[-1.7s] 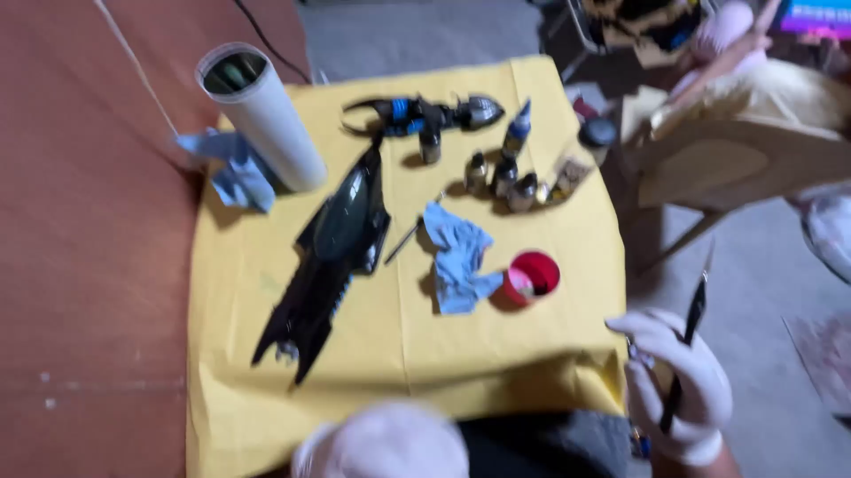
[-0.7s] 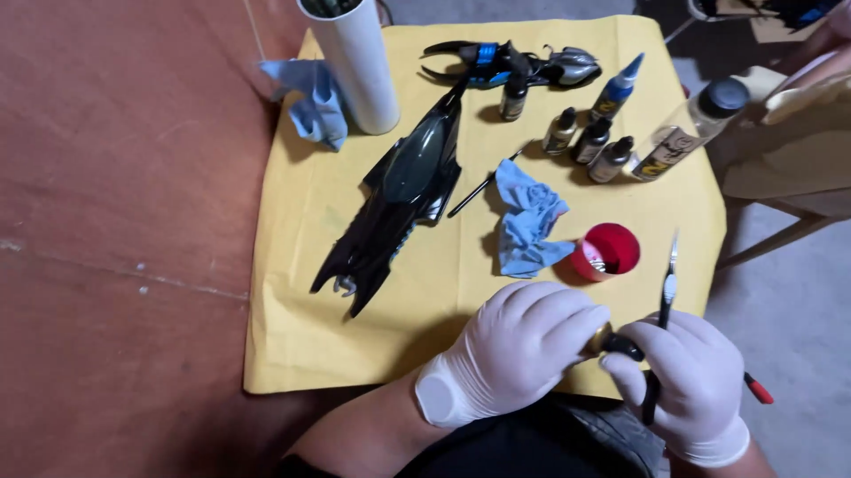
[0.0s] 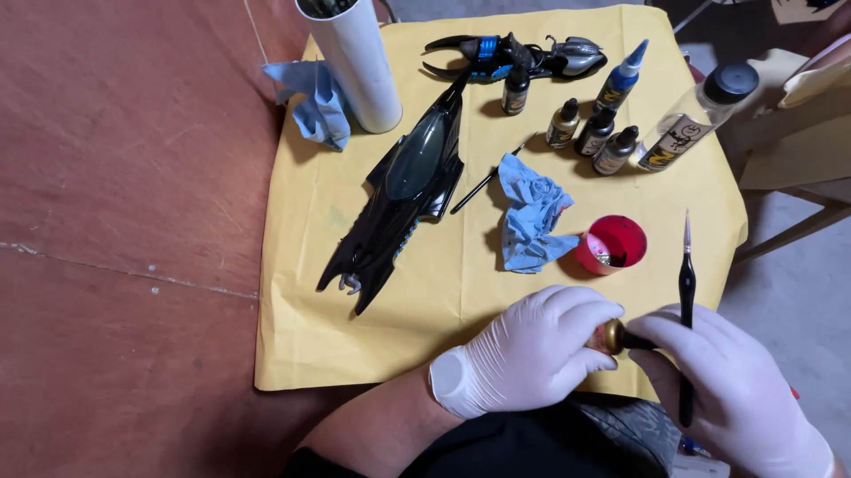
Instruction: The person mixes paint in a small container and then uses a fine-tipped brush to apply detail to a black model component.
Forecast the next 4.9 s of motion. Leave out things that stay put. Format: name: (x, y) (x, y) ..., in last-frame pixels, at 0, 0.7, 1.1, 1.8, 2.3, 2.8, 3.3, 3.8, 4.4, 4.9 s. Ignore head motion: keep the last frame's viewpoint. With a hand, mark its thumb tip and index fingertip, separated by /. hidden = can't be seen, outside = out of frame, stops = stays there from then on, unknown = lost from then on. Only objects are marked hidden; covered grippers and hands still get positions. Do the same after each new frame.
gold paint dropper bottle: (601, 336) (602, 315) (606, 328) (606, 330) (602, 358) (584, 229) (595, 224) hidden hidden hidden
black bottle cap: (636, 339) (637, 317) (642, 327) (647, 334) (656, 354) (700, 289) (680, 271) (644, 295) stops
black fine-tipped brush with thick grip: (686, 319) (689, 299) (710, 313) (699, 314) (723, 338) (776, 293) (744, 264) (701, 289) stops
left hand: (609, 357)/(617, 312) (608, 336)/(612, 291) (612, 345)/(623, 311) (614, 353)/(616, 308) (610, 361)/(611, 364) (576, 247)/(598, 206) (572, 232)/(609, 207) (609, 219)/(616, 219) (614, 219)/(607, 237) (613, 219)/(608, 234)
right hand: (641, 352)/(636, 326) (633, 349)/(639, 304) (663, 341)/(646, 326) (642, 349)/(644, 320) (672, 366)/(655, 357) (691, 300)/(715, 291) (679, 284)/(683, 268) (645, 304)/(652, 292) stops

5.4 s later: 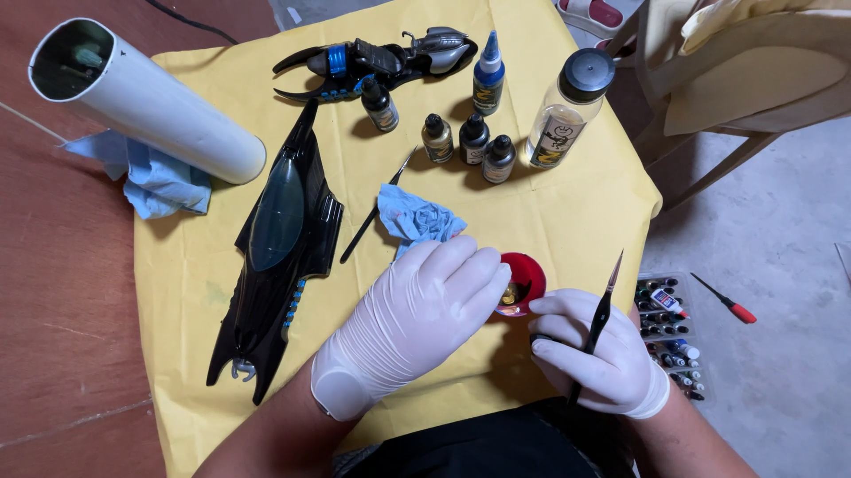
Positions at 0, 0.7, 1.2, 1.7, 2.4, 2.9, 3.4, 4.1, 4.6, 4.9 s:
gold paint dropper bottle: hidden (486, 291) (501, 399) (522, 406) (527, 373) (545, 361) (563, 209) (545, 189) stops
black bottle cap: (537, 343) (537, 308) (542, 412) (565, 420) (575, 382) (576, 358) (597, 210) (554, 174) stops
black fine-tipped brush with thick grip: (596, 329) (615, 290) (615, 367) (611, 390) (626, 373) (624, 370) (644, 199) (675, 333) (578, 298) (562, 295)
small red mixing cup: (520, 283) (520, 283) (520, 283) (520, 283) (520, 283) (520, 283) (520, 283) (498, 263) (499, 275) (499, 276)
left hand: (483, 270)/(482, 289) (479, 309)/(493, 266) (516, 384)/(514, 411) (527, 414)/(548, 400) (539, 399)/(528, 347) (527, 361)/(533, 357) (506, 335)/(458, 222) (500, 280)/(490, 231) (500, 285)/(495, 245) (498, 283)/(497, 246)
right hand: (544, 352)/(544, 342) (529, 319)/(539, 306) (555, 427)/(546, 395) (571, 437)/(561, 387) (573, 385)/(574, 352) (582, 354)/(574, 336) (585, 212)/(591, 194) (648, 322)/(659, 304) (557, 287)/(554, 280) (538, 284)/(533, 281)

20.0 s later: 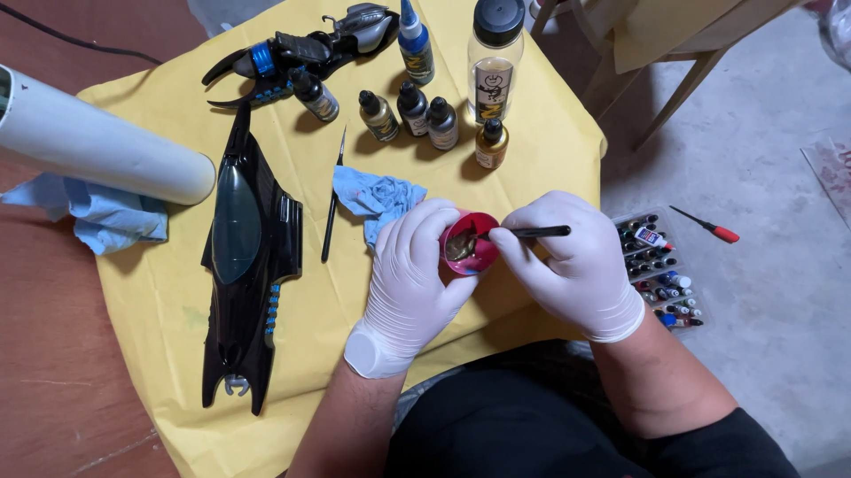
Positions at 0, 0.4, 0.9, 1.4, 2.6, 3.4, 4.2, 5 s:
black fine-tipped brush with thick grip: (519, 232) (531, 231) (531, 227) (538, 233) (540, 252) (577, 229) (585, 224) (543, 244)
left hand: (468, 258)/(456, 214) (480, 259)/(454, 213) (485, 260)/(455, 213) (488, 259)/(457, 215) (486, 255)/(468, 219) (489, 260)/(458, 215) (492, 254)/(449, 207) (482, 252)/(451, 206)
right hand: (497, 225)/(502, 235) (504, 224)/(510, 233) (508, 217)/(512, 229) (515, 220)/(514, 232) (525, 245)/(514, 247) (556, 226)/(550, 225) (570, 227)/(566, 221) (522, 244)/(513, 242)

